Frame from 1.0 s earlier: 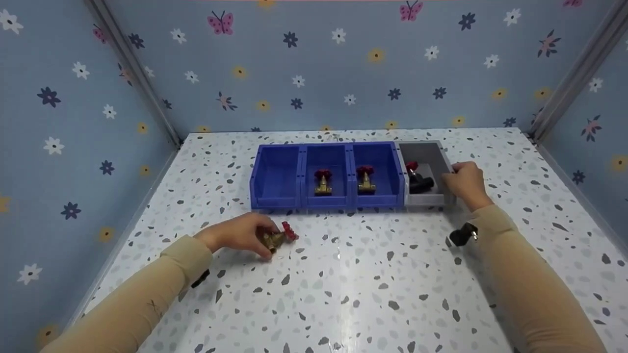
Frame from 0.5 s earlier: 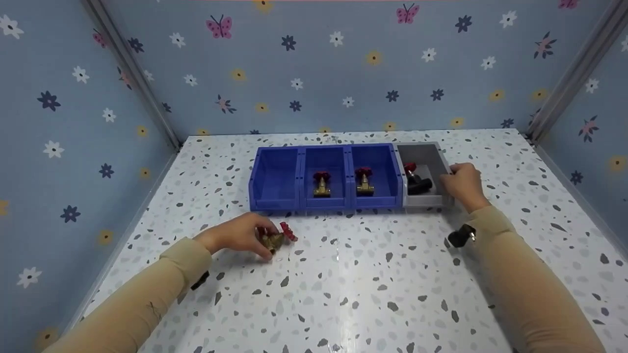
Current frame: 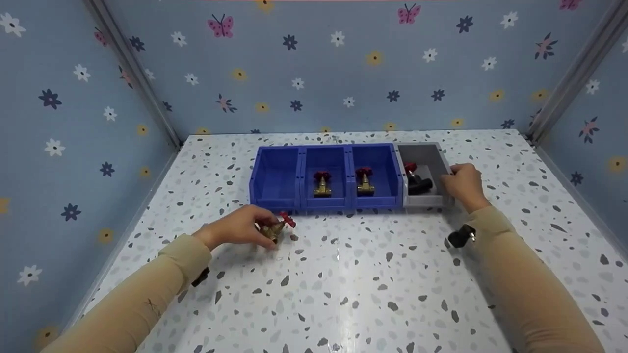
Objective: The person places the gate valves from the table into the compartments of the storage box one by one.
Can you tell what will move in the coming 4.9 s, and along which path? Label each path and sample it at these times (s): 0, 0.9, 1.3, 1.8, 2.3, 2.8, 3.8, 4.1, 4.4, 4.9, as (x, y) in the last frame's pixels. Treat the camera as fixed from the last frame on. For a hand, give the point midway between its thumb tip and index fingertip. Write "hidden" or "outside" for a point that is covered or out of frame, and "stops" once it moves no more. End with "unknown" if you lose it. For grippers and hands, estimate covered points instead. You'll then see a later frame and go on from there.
brass gate valve with red handwheel: (277, 227) (273, 205) (269, 195) (270, 185) (271, 181) (272, 174) (276, 172) (279, 171) stops
left hand: (271, 233) (270, 211) (267, 200) (268, 190) (271, 183) (271, 177) (274, 172) (276, 170) stops

